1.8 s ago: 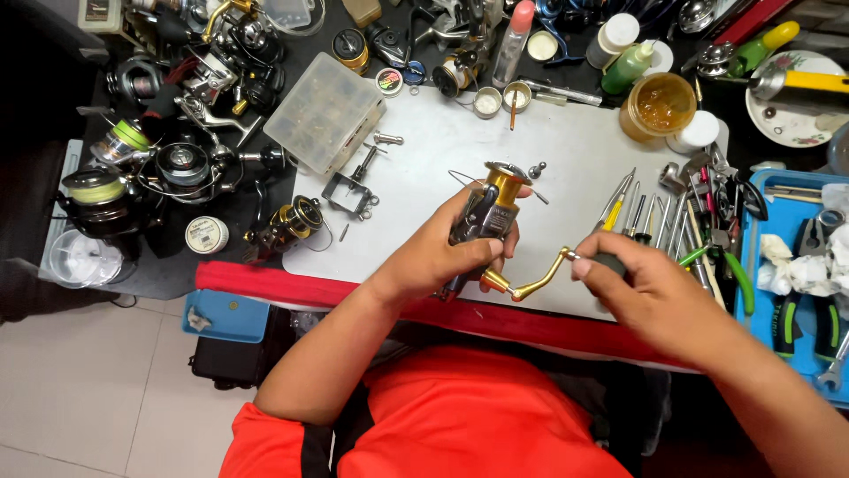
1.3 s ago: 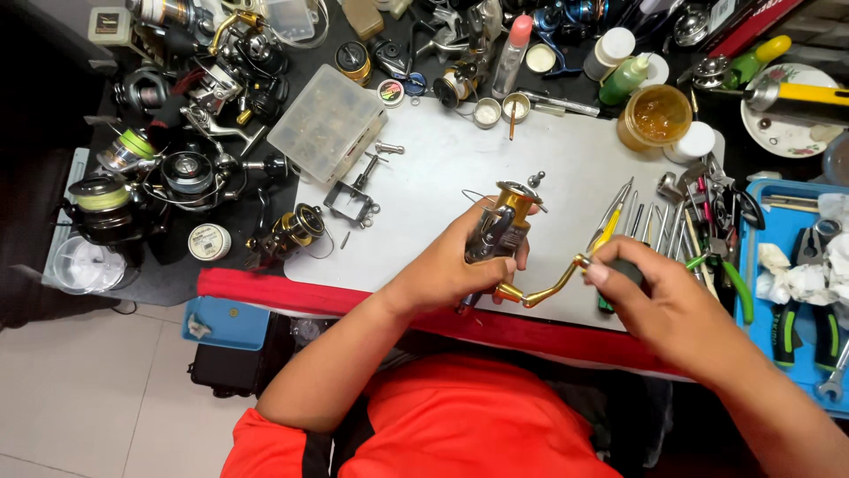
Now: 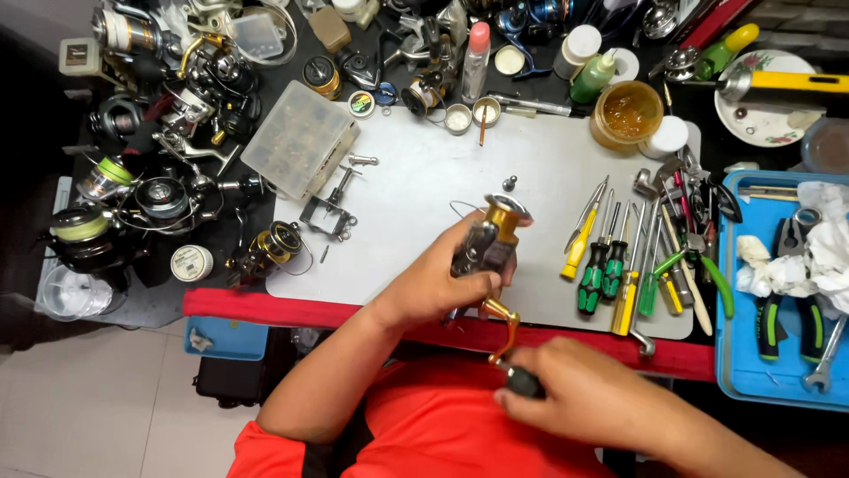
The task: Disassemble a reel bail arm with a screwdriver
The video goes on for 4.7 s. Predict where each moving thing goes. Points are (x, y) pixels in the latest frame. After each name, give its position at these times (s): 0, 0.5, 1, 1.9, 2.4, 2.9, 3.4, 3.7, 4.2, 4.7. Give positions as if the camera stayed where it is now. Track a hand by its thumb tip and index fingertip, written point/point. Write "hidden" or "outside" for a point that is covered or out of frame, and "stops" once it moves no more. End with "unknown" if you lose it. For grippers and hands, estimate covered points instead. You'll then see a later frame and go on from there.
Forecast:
black and silver spinning reel body: (482, 254) (486, 259) (475, 246) (471, 266) (451, 246) (448, 246) (483, 258) (523, 288) (564, 277) (563, 293)
gold crank handle with black knob: (511, 340) (544, 301) (504, 335) (526, 310) (517, 285) (514, 282) (513, 286) (462, 319) (497, 272) (488, 295)
gold reel spool: (503, 216) (505, 220) (495, 205) (494, 229) (467, 206) (463, 206) (500, 210) (528, 247) (575, 236) (567, 257)
left hand: (504, 280)/(526, 225) (503, 279)/(529, 227) (498, 269)/(528, 209) (492, 287)/(521, 247) (472, 259)/(503, 210) (469, 259)/(497, 208) (498, 261)/(536, 253) (510, 300)/(569, 256) (485, 265)/(494, 219) (476, 287)/(459, 281)
right hand: (498, 399)/(532, 399) (582, 306)/(593, 303) (490, 401)/(523, 399) (560, 322)/(562, 315) (567, 327)/(582, 272) (595, 301)/(621, 202) (549, 273)/(543, 258) (613, 340)/(607, 391) (585, 322)/(563, 366) (601, 343)/(580, 388)

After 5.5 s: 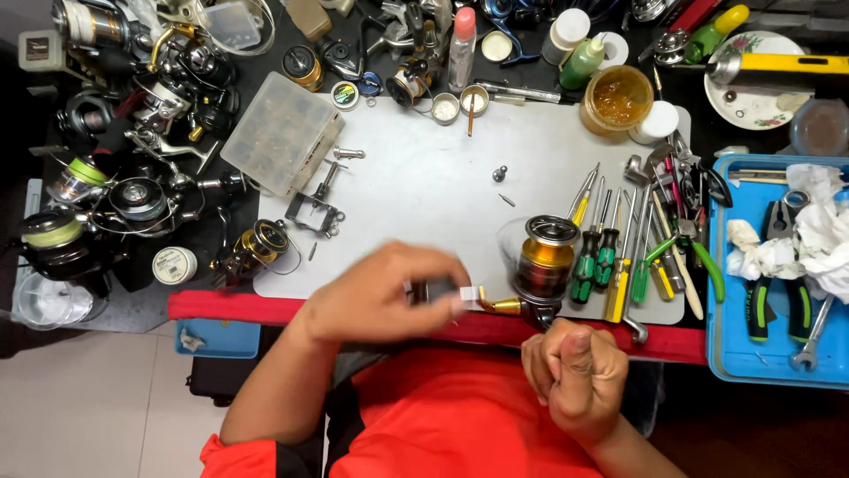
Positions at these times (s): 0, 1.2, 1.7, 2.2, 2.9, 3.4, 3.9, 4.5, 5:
black and silver spinning reel body: (541, 285) (531, 312) (482, 258) (477, 281) (476, 268) (472, 255) (462, 252) stops
gold crank handle with black knob: (478, 300) (458, 372) (520, 290) (552, 289) (547, 270) (517, 324) (535, 267) (545, 271) (512, 327)
gold reel spool: (548, 246) (536, 271) (476, 213) (474, 254) (474, 240) (477, 224) (465, 216) (469, 212) (472, 216)
left hand: (465, 303)/(463, 300) (457, 216)/(524, 235) (507, 263)/(506, 230) (517, 300)/(476, 250) (512, 289)/(476, 220) (505, 277)/(475, 208) (498, 270)/(470, 217) stops
right hand: (577, 332)/(556, 378) (632, 356)/(598, 406) (599, 259)/(604, 235) (553, 284)/(517, 309) (567, 278)/(573, 251) (524, 383)/(530, 371) (553, 272)/(558, 249) (569, 279)/(573, 262) (513, 368)/(531, 372)

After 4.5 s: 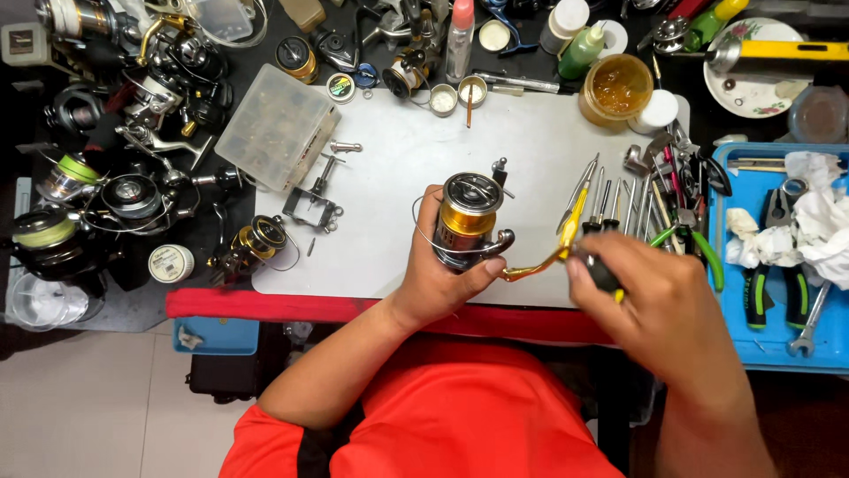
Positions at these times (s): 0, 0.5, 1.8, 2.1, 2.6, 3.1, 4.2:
black and silver spinning reel body: (464, 242) (466, 243) (427, 257) (369, 254) (367, 271) (381, 275) (474, 274)
gold crank handle with black knob: (548, 263) (514, 320) (519, 301) (455, 225) (386, 162) stops
gold reel spool: (471, 204) (474, 209) (426, 228) (361, 226) (364, 249) (379, 259) (481, 257)
left hand: (499, 260)/(472, 202) (499, 260)/(469, 203) (460, 282)/(436, 221) (402, 268)/(364, 223) (402, 284)/(362, 228) (415, 288)/(379, 236) (503, 301)/(480, 240)
right hand: (572, 271)/(576, 254) (516, 361)/(534, 365) (554, 329)/(530, 339) (458, 262)/(452, 251) (390, 207)/(391, 179) (539, 234)/(547, 207) (558, 229)/(555, 207)

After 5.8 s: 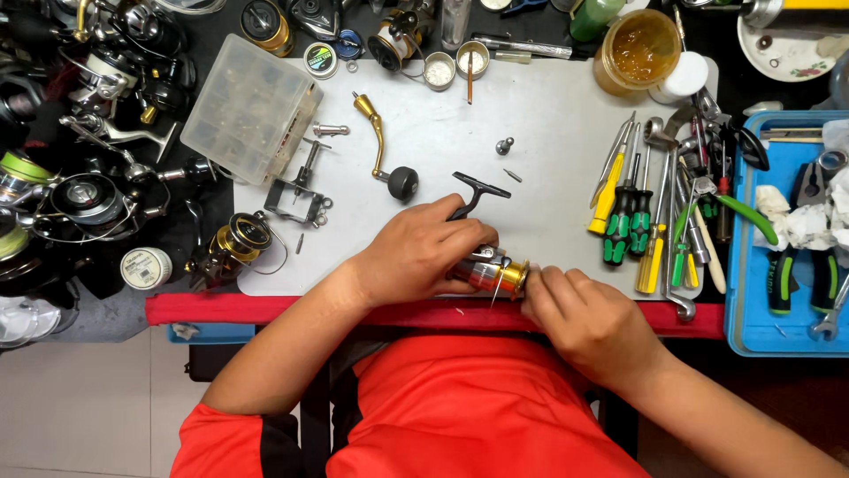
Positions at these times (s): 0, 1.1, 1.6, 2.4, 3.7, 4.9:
black and silver spinning reel body: (472, 267) (467, 262) (466, 258) (464, 259) (456, 257) (453, 253)
gold reel spool: (512, 278) (506, 271) (506, 266) (503, 267) (497, 261) (494, 257)
left hand: (478, 287)/(487, 240) (478, 280)/(483, 233) (479, 276)/(484, 230) (481, 271)/(482, 234) (481, 272)/(475, 233) (475, 267)/(472, 229)
right hand: (527, 294)/(527, 276) (522, 284)/(523, 278) (531, 274)/(533, 279) (532, 270)/(529, 274) (525, 268)/(521, 272) (522, 270)/(522, 268)

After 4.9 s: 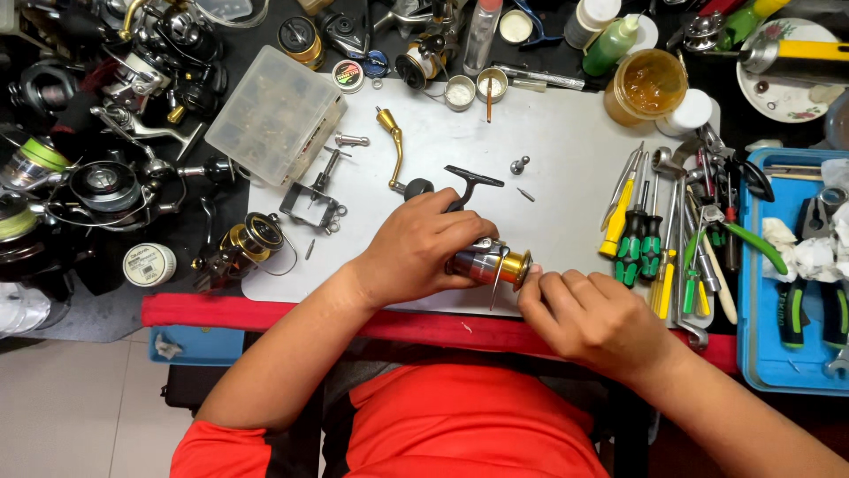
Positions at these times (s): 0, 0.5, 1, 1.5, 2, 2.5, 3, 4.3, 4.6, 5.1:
black and silver spinning reel body: (471, 260) (472, 261) (473, 246) (479, 268) (480, 272) (475, 246) (499, 268) (494, 251) stops
gold reel spool: (512, 267) (512, 268) (524, 245) (535, 277) (535, 287) (595, 150) (551, 111) stops
white cloth with red border: hidden hidden hidden hidden hidden hidden hidden (665, 382) (463, 382) (470, 419)
left hand: (491, 277)/(492, 236) (493, 277)/(493, 233) (503, 273)/(494, 217) (498, 289)/(502, 247) (502, 296)/(504, 252) (501, 274)/(488, 217) (523, 294)/(508, 247) (269, 332)/(255, 310) (251, 421)/(242, 354) (267, 408)/(238, 400)
right hand: (539, 281)/(538, 280) (540, 277)/(535, 240) (531, 246)/(518, 213) (551, 279)/(559, 299) (555, 272)/(548, 276) (595, 135)/(592, 129) (534, 122)/(548, 84) (649, 389)/(647, 347) (723, 470)/(729, 381) (670, 411)/(686, 392)

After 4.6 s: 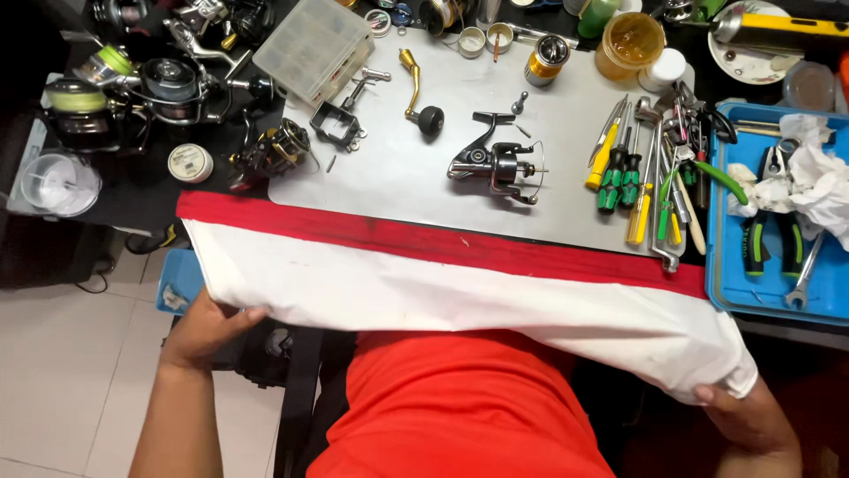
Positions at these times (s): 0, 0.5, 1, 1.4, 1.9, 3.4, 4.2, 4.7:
black and silver spinning reel body: (492, 166) (492, 166) (492, 166) (492, 166) (511, 168) stops
white cloth with red border: (458, 295) (462, 339) (460, 315) (474, 304) (483, 285) stops
left hand: (263, 309)/(259, 256) (278, 302)/(250, 300) (423, 292)/(419, 245) (401, 298)/(391, 289) (502, 193)/(532, 120) (499, 191)/(507, 184) (502, 190)/(511, 185) (505, 185)/(512, 183)
right hand: (692, 387)/(701, 315) (648, 349)/(664, 339) (534, 329)/(558, 301) (584, 335)/(611, 322) (581, 179)/(573, 170) (538, 174)/(535, 165) stops

